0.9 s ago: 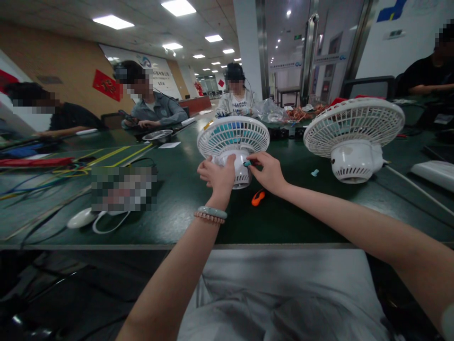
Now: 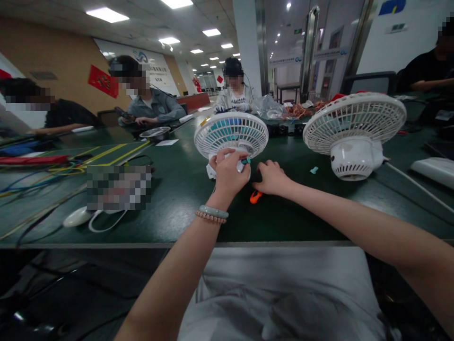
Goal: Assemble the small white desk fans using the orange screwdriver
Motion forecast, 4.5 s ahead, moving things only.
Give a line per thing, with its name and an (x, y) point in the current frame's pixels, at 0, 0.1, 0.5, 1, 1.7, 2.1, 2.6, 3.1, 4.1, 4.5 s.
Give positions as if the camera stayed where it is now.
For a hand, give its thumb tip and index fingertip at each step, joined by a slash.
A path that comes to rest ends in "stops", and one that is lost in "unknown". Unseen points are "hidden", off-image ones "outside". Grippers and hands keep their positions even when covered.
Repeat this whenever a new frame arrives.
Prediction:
orange and black screwdriver: (255, 196) (260, 197) (279, 196) (279, 196) (279, 196) (279, 196) (279, 196) (279, 196) (272, 176) (288, 147)
right hand: (254, 184)/(258, 172) (257, 185)/(260, 175) (274, 182)/(260, 181) (266, 179)/(262, 183) (253, 156)/(252, 153) (251, 159)/(251, 157) (252, 161)/(250, 160) (253, 165)/(248, 159) (276, 186)/(272, 172) (296, 141)/(298, 141)

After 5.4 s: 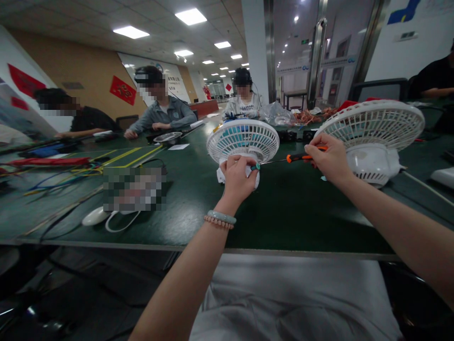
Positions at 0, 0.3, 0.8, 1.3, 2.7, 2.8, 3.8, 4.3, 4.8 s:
right hand: (306, 146)/(308, 149) (305, 148)/(308, 150) (305, 148)/(309, 150) (305, 147)/(309, 150) (310, 148)/(310, 142) (309, 146)/(309, 142) (309, 144)/(307, 141) (310, 131)/(306, 139) (312, 144)/(308, 143)

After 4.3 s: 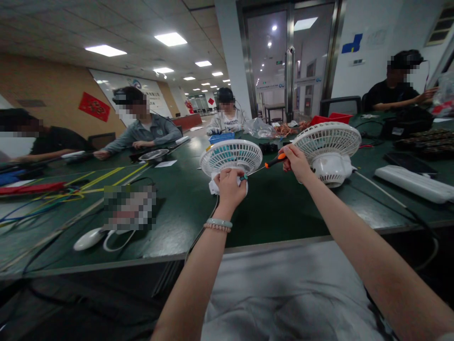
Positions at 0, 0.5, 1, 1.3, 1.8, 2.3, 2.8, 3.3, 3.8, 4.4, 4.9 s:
right hand: (284, 147)/(282, 152) (288, 156)/(285, 155) (286, 153)/(283, 157) (285, 155)/(283, 155) (286, 154)/(282, 155) (287, 157)/(285, 154) (290, 157)/(288, 153) (290, 159)/(287, 154) (291, 157)/(289, 154) (289, 152)/(289, 159) (291, 152)/(286, 155)

